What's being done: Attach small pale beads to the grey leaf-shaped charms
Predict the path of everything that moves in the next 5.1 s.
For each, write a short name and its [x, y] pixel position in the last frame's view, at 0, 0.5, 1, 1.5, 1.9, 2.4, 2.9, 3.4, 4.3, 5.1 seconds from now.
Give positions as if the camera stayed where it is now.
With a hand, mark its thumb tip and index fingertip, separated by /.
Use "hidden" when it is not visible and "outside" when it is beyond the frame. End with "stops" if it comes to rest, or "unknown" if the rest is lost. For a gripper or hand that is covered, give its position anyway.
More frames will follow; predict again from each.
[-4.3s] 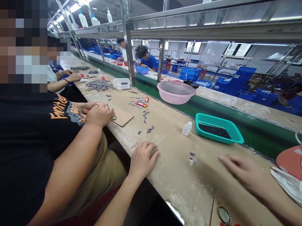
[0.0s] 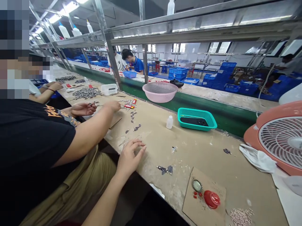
grey leaf-shaped charm: [161, 168] [161, 168] [161, 168] [161, 168] [161, 168] [166, 166] [172, 177] [185, 192] outside [204, 215]
small pale bead: hidden hidden hidden hidden outside [238, 213] [223, 194] [219, 193] [243, 219] [222, 195]
left hand: [144, 146]/[145, 146] outside outside outside [185, 192]/[186, 196] [163, 166]/[164, 165] [169, 180]/[171, 179] [179, 191]/[183, 192] outside [204, 210]/[205, 208]

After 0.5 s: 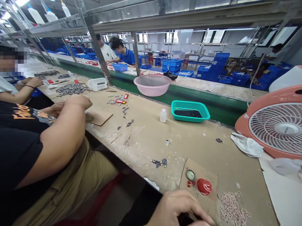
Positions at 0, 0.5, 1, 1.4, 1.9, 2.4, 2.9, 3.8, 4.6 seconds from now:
grey leaf-shaped charm: [156, 162] [156, 162] [156, 162] [156, 162] [160, 160] [166, 170] [178, 183] outside [196, 204]
small pale bead: hidden hidden hidden outside [227, 198] [214, 182] [210, 181] [232, 205] [213, 183]
left hand: outside outside [223, 221]/outside [178, 184]/[179, 188] [156, 160]/[157, 160] [162, 174]/[164, 173] [172, 184]/[175, 184] outside [196, 199]/[196, 198]

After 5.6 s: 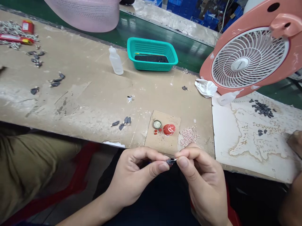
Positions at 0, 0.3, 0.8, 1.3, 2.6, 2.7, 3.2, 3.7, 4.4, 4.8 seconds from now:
grey leaf-shaped charm: [170, 162] [170, 162] [171, 163] [170, 166] [171, 169] [170, 168] [124, 132] [85, 102] stops
small pale bead: hidden hidden hidden hidden hidden hidden [202, 135] [200, 135] [177, 160] [175, 131]
left hand: [170, 163]/[169, 162] [171, 166]/[171, 164] [172, 165]/[174, 165] [171, 168]/[172, 168] [170, 170]/[172, 177] [170, 169]/[171, 176] unknown
right hand: [179, 158]/[177, 160] [179, 163]/[177, 163] [179, 164]/[177, 165] [178, 167]/[175, 169] [177, 170]/[174, 172] [176, 170]/[172, 171] [205, 138]/[202, 135] [204, 136]/[201, 138] [180, 160]/[177, 165] [178, 131]/[177, 134]

